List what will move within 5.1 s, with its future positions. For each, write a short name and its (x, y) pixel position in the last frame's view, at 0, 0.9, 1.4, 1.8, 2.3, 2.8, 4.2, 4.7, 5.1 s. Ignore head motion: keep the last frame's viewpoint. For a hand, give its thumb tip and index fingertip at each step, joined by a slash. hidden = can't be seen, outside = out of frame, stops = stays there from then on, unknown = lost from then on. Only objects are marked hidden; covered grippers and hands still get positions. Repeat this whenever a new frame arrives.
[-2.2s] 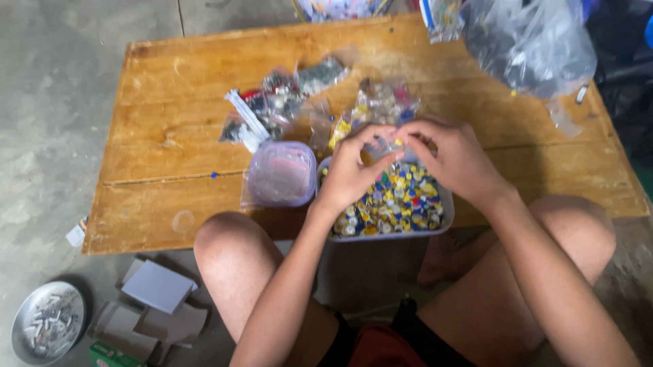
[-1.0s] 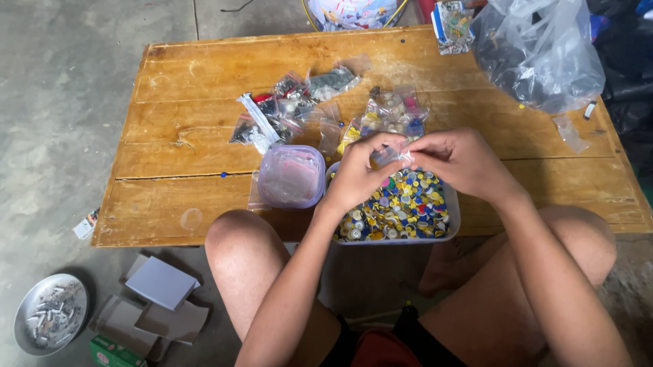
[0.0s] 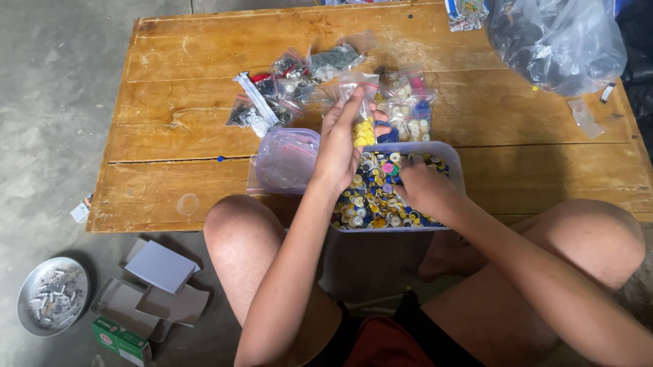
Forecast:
small clear zip bag of yellow buttons: (361, 114) (364, 114) (367, 115) (366, 118) (371, 130) (405, 132) (365, 125) stops
left hand: (358, 90)/(374, 97) (363, 93)/(369, 89) (370, 93)/(371, 88) (368, 92)/(371, 94) (362, 94)/(380, 102) (412, 125)/(423, 116) (371, 100)/(384, 101) (349, 104)/(375, 100) (349, 101)/(374, 102)
right hand: (398, 185)/(406, 167) (376, 189)/(374, 185) (381, 183)/(381, 186) (379, 187)/(376, 184) (393, 157)/(391, 154) (421, 113)/(413, 111) (404, 187)/(413, 188) (393, 176)/(390, 172) (384, 187)/(385, 179)

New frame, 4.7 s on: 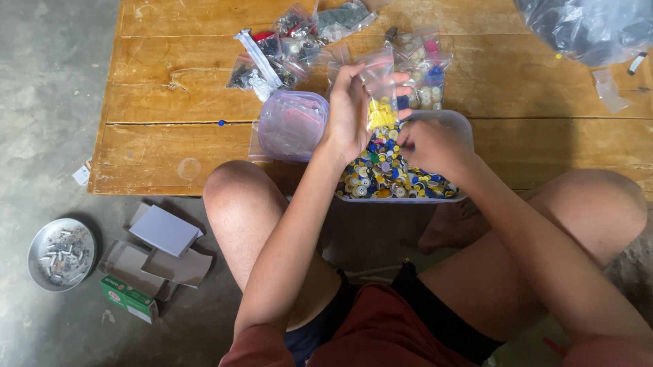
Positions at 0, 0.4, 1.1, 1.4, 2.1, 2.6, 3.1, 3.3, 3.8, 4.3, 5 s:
small clear zip bag of yellow buttons: (379, 95) (379, 95) (389, 96) (411, 105) (411, 96) (415, 112) (418, 91) (426, 85) (430, 78) (423, 88) (426, 87)
left hand: (363, 65)/(391, 62) (361, 63)/(390, 65) (387, 76)/(394, 89) (425, 109)/(421, 88) (427, 108)/(411, 83) (415, 78)/(433, 93) (415, 116)/(411, 94) (424, 108)/(429, 77) (421, 102)/(428, 75) (415, 115)/(422, 94) (420, 101)/(426, 93)
right hand: (403, 149)/(399, 145) (392, 161)/(394, 153) (410, 134)/(401, 127) (437, 100)/(434, 83) (440, 86)/(427, 80) (428, 106)/(430, 96) (421, 108)/(417, 99) (431, 100)/(429, 98) (432, 100)/(430, 89) (433, 107)/(431, 100) (440, 106)/(430, 101)

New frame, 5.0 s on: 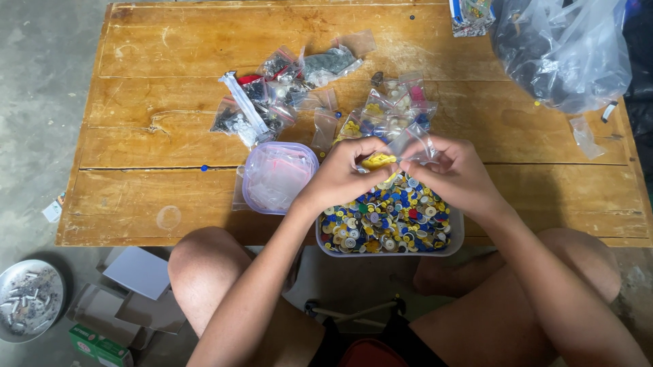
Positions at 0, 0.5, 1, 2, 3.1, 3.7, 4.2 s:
small clear zip bag of yellow buttons: (398, 153) (395, 158) (389, 167) (362, 136) (355, 127) (361, 132) (360, 131)
left hand: (392, 170)/(398, 162) (388, 171)/(388, 174) (393, 163)/(392, 171) (369, 150)/(367, 134) (378, 127)/(370, 106) (375, 134)/(376, 150) (366, 131)/(376, 130)
right hand: (413, 170)/(403, 164) (399, 168)/(395, 159) (407, 166)/(399, 162) (407, 188)/(406, 182) (376, 205)/(370, 201) (378, 202)/(374, 201) (379, 201)/(374, 197)

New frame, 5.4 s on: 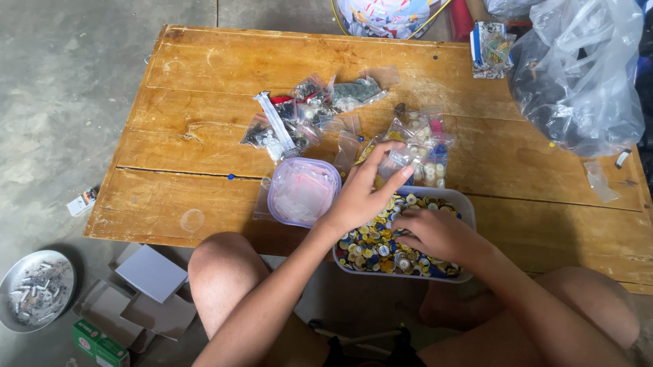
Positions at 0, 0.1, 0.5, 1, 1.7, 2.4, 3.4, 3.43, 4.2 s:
small clear zip bag of yellow buttons: (394, 163) (396, 164) (387, 161) (376, 157) (378, 162) (373, 154) stops
left hand: (408, 168)/(405, 143) (409, 173)/(400, 143) (381, 144)/(402, 156) (366, 135)/(393, 142) (367, 137)/(391, 145) (363, 137)/(385, 139) (360, 136)/(381, 141) (360, 137)/(381, 141) (375, 142)/(381, 138)
right hand: (398, 238)/(391, 227) (400, 235)/(391, 219) (407, 219)/(395, 218) (393, 221)/(389, 205) (394, 216)/(396, 204) (397, 208)/(396, 199) (384, 203)/(384, 197) stops

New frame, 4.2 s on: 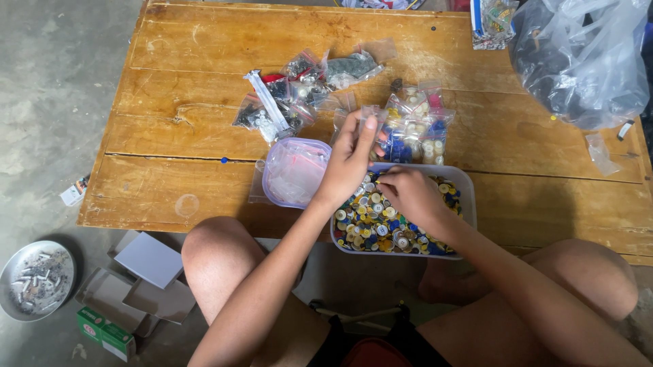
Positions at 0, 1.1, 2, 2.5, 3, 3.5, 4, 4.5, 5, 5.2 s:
small clear zip bag of yellow buttons: (371, 131) (393, 165) (374, 134) (376, 134) (377, 136) (380, 137) (379, 136) (386, 150) (395, 160) (394, 161)
small yellow button: (379, 181) (412, 163) hidden hidden hidden hidden hidden hidden hidden hidden
small yellow button: hidden hidden hidden hidden hidden hidden hidden (428, 143) (412, 156) (409, 154)
left hand: (369, 121)/(377, 117) (400, 184)/(405, 152) (365, 123)/(380, 125) (369, 124)/(380, 123) (370, 124)/(382, 125) (375, 125)/(384, 124) (373, 123)/(383, 122) (402, 155)/(393, 128) (412, 175)/(409, 139) (410, 169)/(405, 142)
right hand: (380, 183)/(377, 181) (416, 165)/(407, 153) (385, 191)/(382, 182) (395, 190)/(393, 188) (375, 201)/(372, 197) (364, 218)/(359, 214) (366, 214)/(362, 212) (431, 146)/(427, 139) (418, 155)/(411, 145) (418, 155)/(413, 144)

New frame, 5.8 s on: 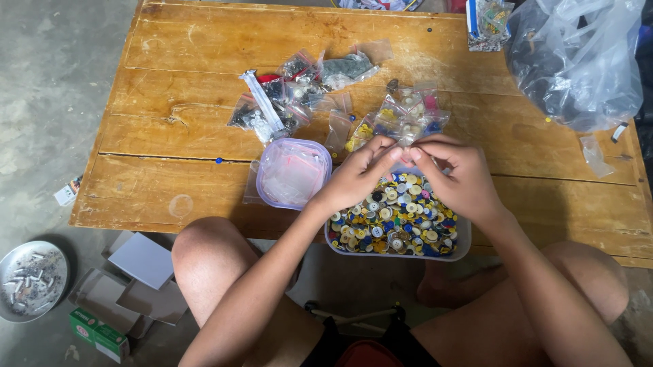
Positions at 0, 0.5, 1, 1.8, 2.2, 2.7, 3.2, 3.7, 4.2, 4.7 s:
small clear zip bag of yellow buttons: (401, 159) (397, 159) (394, 162) (379, 157) (361, 198) (347, 198) (359, 194) (362, 195) (363, 193) (365, 210)
left hand: (397, 152)/(402, 148) (403, 173)/(411, 161) (405, 174)/(404, 141) (399, 152)/(392, 153) (373, 199)/(360, 178) (336, 177)/(363, 196) (364, 185)/(369, 177) (365, 187)/(371, 178) (371, 187)/(374, 176) (377, 214)/(369, 190)
right hand: (416, 152)/(403, 152) (423, 154)/(420, 147) (405, 158)/(401, 147) (391, 220)/(389, 207) (403, 207)/(404, 197) (375, 220)/(368, 203) (383, 201)/(383, 194) (379, 207)/(379, 199) (367, 222)/(374, 204) (397, 216)/(391, 201)

